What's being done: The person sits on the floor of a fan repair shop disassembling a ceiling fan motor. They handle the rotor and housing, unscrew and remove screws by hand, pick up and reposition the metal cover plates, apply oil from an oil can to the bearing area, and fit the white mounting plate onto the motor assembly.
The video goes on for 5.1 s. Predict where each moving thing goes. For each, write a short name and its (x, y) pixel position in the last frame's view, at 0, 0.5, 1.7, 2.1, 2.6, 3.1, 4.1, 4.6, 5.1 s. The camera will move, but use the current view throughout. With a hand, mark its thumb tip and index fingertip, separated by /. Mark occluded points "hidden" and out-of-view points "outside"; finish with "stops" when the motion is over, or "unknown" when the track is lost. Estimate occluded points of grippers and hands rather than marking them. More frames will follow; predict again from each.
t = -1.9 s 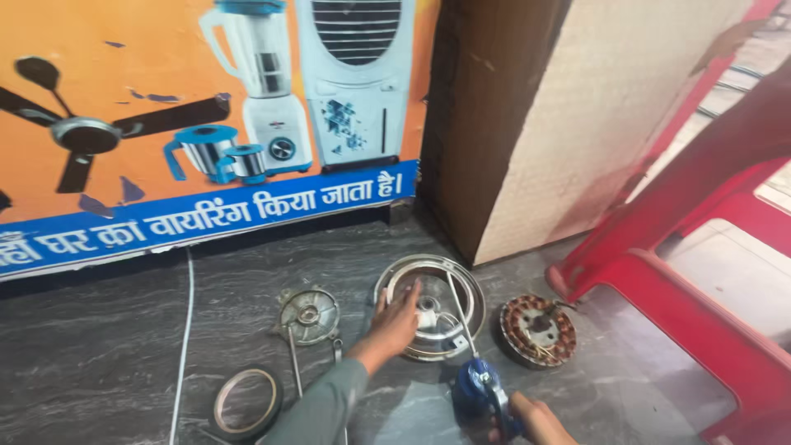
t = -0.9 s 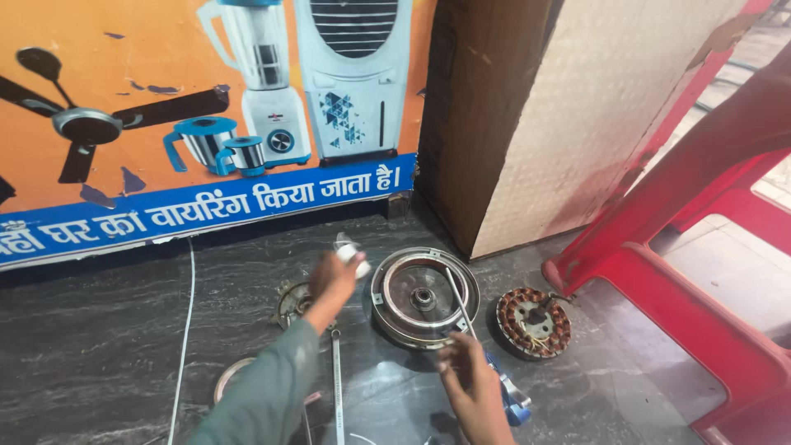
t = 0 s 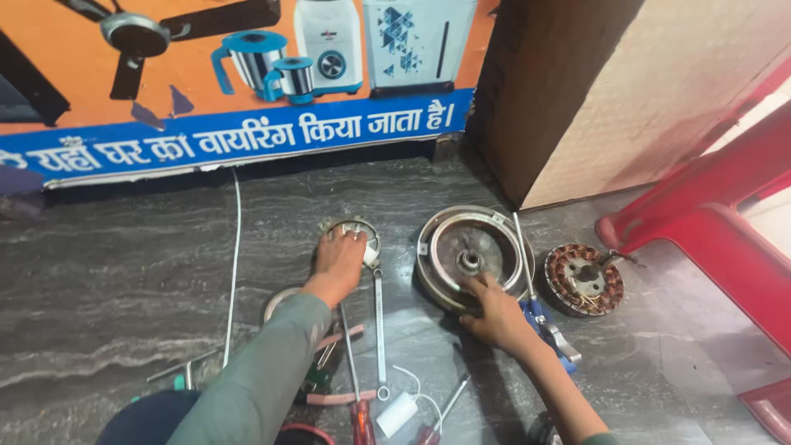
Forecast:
white cylindrical capacitor: (370, 256) (359, 242) (359, 242) (359, 242) (359, 242) (359, 242) hidden hidden hidden
round metal rotor housing: (471, 260) (457, 282) (432, 235) (440, 219) (465, 261) (468, 283) (452, 288) (453, 287) (456, 272)
white round motor cover plate: hidden hidden (457, 286) (407, 298) (389, 290) (389, 290) (337, 271) stops
left hand: (355, 256)/(363, 242) (439, 281)/(423, 238) (412, 226)/(414, 185) (423, 202)/(421, 151) (445, 229)/(425, 194) (432, 223)/(441, 242) (354, 242)/(355, 216) (482, 340)/(468, 317) (483, 296)/(452, 262)
right hand: (466, 321)/(462, 278) (493, 295)/(489, 285) (480, 317)/(512, 284) (431, 319)/(455, 280) (515, 289)/(504, 282) (498, 307)/(500, 301) (485, 302)/(487, 300) (487, 332)/(505, 339) (517, 364)/(501, 357)

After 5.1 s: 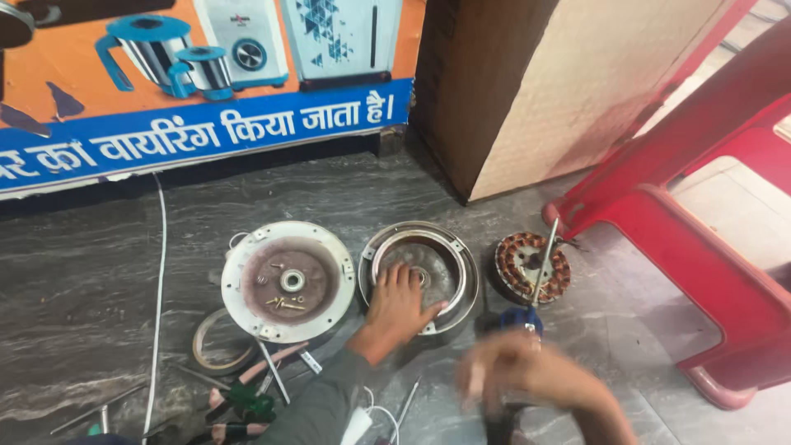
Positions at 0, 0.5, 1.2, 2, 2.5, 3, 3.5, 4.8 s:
blue oil can: (522, 325) (503, 320) (501, 319) (528, 357) (525, 357) (526, 353) (525, 352) (532, 356)
left hand: (446, 303)/(413, 267) (446, 304)/(414, 277) (435, 311)/(386, 252) (402, 283)/(380, 245) (404, 280)/(414, 257) (406, 285)/(417, 261) stops
right hand: (484, 383)/(467, 375) (512, 347)/(529, 321) (538, 299)/(529, 309) (537, 307)/(546, 312) (529, 305)/(540, 309) (527, 303)/(538, 306) (525, 299)/(527, 307) (523, 302)/(528, 313)

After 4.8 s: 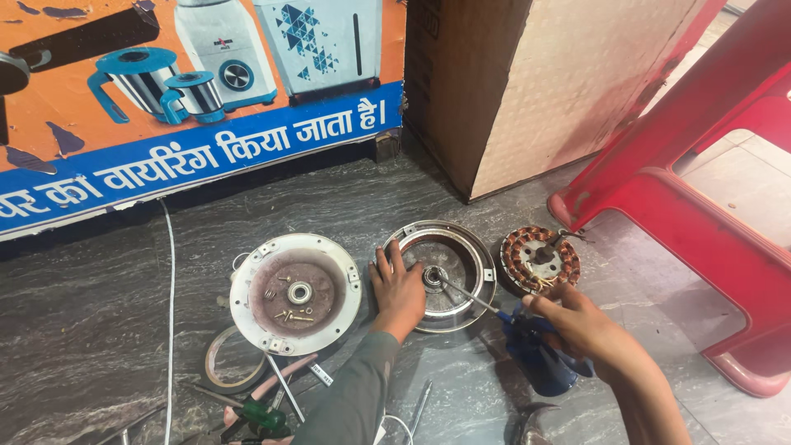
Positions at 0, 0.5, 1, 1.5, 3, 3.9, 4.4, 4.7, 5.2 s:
blue oil can: (538, 351) (528, 353) (523, 354) (514, 355) (505, 349) (511, 355) stops
left hand: (413, 286)/(420, 267) (413, 288)/(420, 266) (411, 287)/(418, 268) (413, 278)/(419, 263) (411, 275)/(419, 259) (412, 268)/(418, 258) stops
right hand: (527, 297)/(535, 308) (517, 299)/(523, 309) (516, 299)/(523, 308) (514, 291)/(515, 308) (502, 289)/(510, 300) (510, 298)/(522, 302) (512, 299)/(523, 307) (515, 301)/(525, 306) (516, 307)/(527, 316)

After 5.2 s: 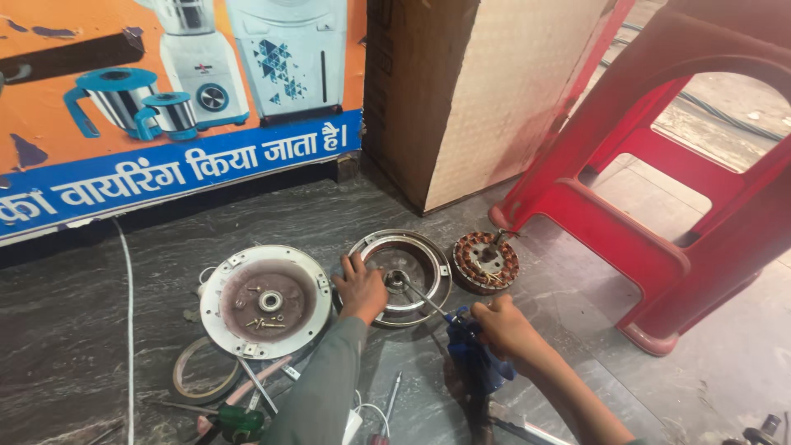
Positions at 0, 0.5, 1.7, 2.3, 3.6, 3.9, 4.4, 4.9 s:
blue oil can: (476, 354) (474, 358) (472, 356) (465, 354) (486, 337) stops
right hand: (475, 305)/(485, 313) (472, 313)/(480, 319) (470, 313)/(481, 323) (463, 311)/(471, 320) (528, 335)/(538, 323) (430, 338)/(426, 307) (415, 301)/(404, 284) (411, 297)/(402, 287)

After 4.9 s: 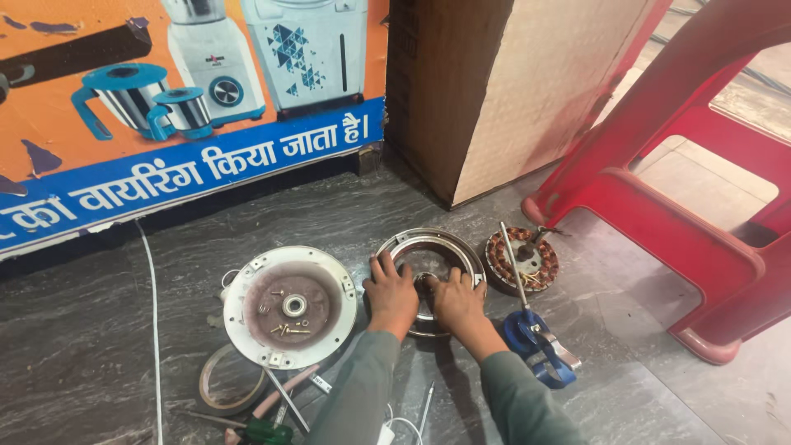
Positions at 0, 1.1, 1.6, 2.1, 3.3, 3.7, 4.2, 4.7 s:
round metal rotor housing: (428, 283) (420, 277) (420, 277) (413, 272) (418, 283) (419, 281) stops
left hand: (406, 286)/(405, 265) (390, 279)/(386, 257) (391, 269)/(386, 240) (397, 275)/(394, 276) (404, 282)/(406, 245) (400, 286)/(394, 242) (403, 278)/(392, 266) (408, 267)/(399, 239)
right hand: (439, 293)/(429, 282) (420, 294)/(424, 286) (423, 289)/(422, 285) (413, 288)/(422, 277) (424, 290)/(427, 285) (422, 288)/(425, 285) (418, 284)/(421, 278) (424, 281)/(426, 276)

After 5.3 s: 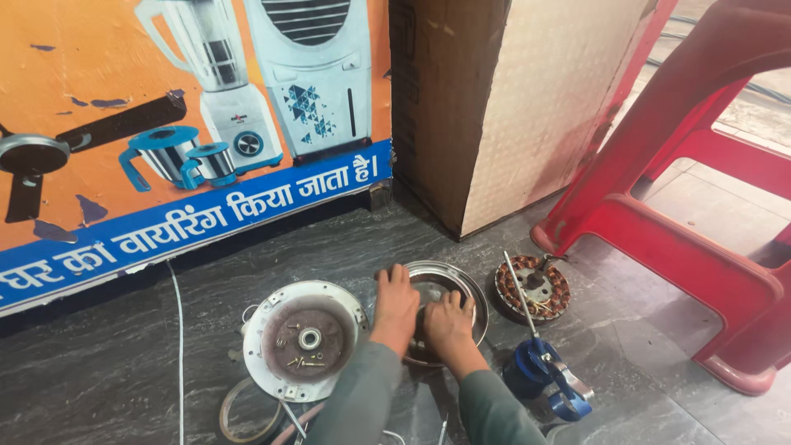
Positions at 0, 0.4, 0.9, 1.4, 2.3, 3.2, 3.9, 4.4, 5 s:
left hand: (406, 308)/(402, 297) (409, 305)/(406, 280) (415, 308)/(411, 309) (411, 301)/(404, 285) (404, 310)/(381, 275) (395, 309)/(387, 280) stops
right hand: (432, 321)/(435, 313) (429, 322)/(434, 315) (433, 319)/(436, 310) (434, 325)/(435, 316) (438, 323)/(438, 322) (447, 329)/(431, 317) stops

